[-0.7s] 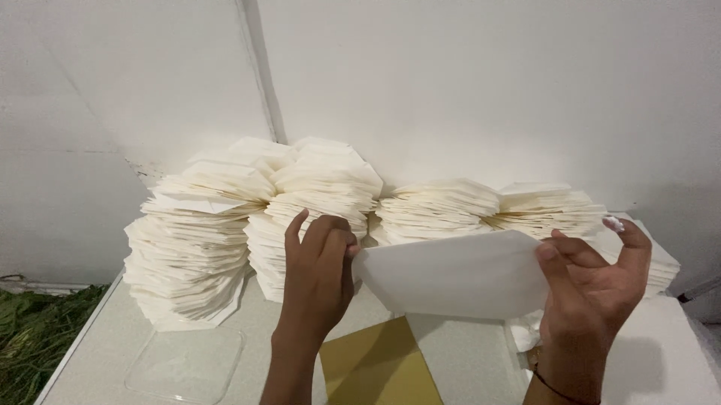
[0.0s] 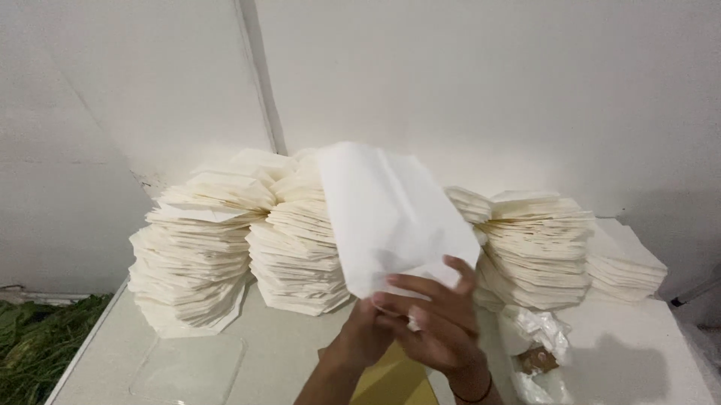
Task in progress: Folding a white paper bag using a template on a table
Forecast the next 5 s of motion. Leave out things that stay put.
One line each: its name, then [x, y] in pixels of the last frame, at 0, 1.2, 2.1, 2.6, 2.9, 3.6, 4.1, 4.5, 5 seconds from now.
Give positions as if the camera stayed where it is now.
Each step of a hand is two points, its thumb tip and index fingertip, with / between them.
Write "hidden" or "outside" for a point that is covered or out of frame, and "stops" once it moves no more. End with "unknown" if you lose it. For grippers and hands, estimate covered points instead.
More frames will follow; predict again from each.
white paper bag: [392, 223] [392, 289] [395, 299] [413, 310] [420, 314] [386, 288] [397, 296] [419, 313] [405, 290]
left hand: [388, 282]/[410, 264] [390, 342]/[380, 323] [395, 352]/[386, 332] [393, 362]/[391, 331] [397, 373]/[397, 338] [404, 347]/[394, 327] [396, 351]/[385, 326] [399, 369]/[395, 330] [383, 348]/[378, 323]
right hand: [386, 312]/[391, 303] [414, 338]/[435, 306] [408, 342]/[425, 307] [470, 314]/[490, 294] [494, 312]/[515, 295] [410, 349]/[437, 303] [441, 326]/[457, 301] [490, 312]/[504, 297] [496, 314]/[547, 311]

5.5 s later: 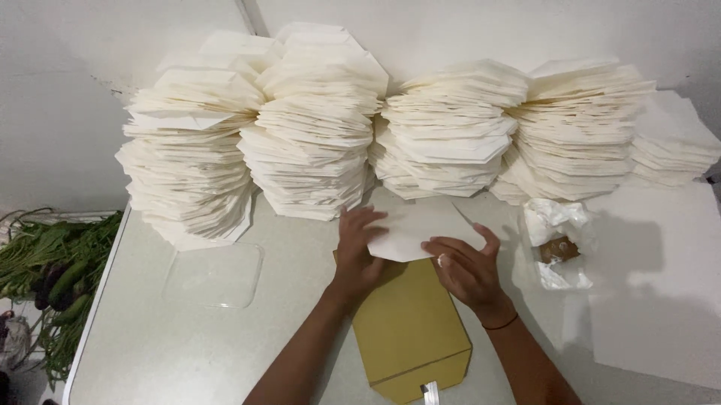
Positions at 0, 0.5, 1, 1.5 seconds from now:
white paper bag: [421, 230] [424, 229] [426, 230] [360, 190]
left hand: [400, 249]/[390, 235] [407, 257]/[407, 258] [395, 255]/[397, 258] [299, 224]/[298, 220]
right hand: [435, 250]/[436, 261] [413, 272]/[414, 279] [437, 257]/[435, 266] [452, 230]/[493, 197]

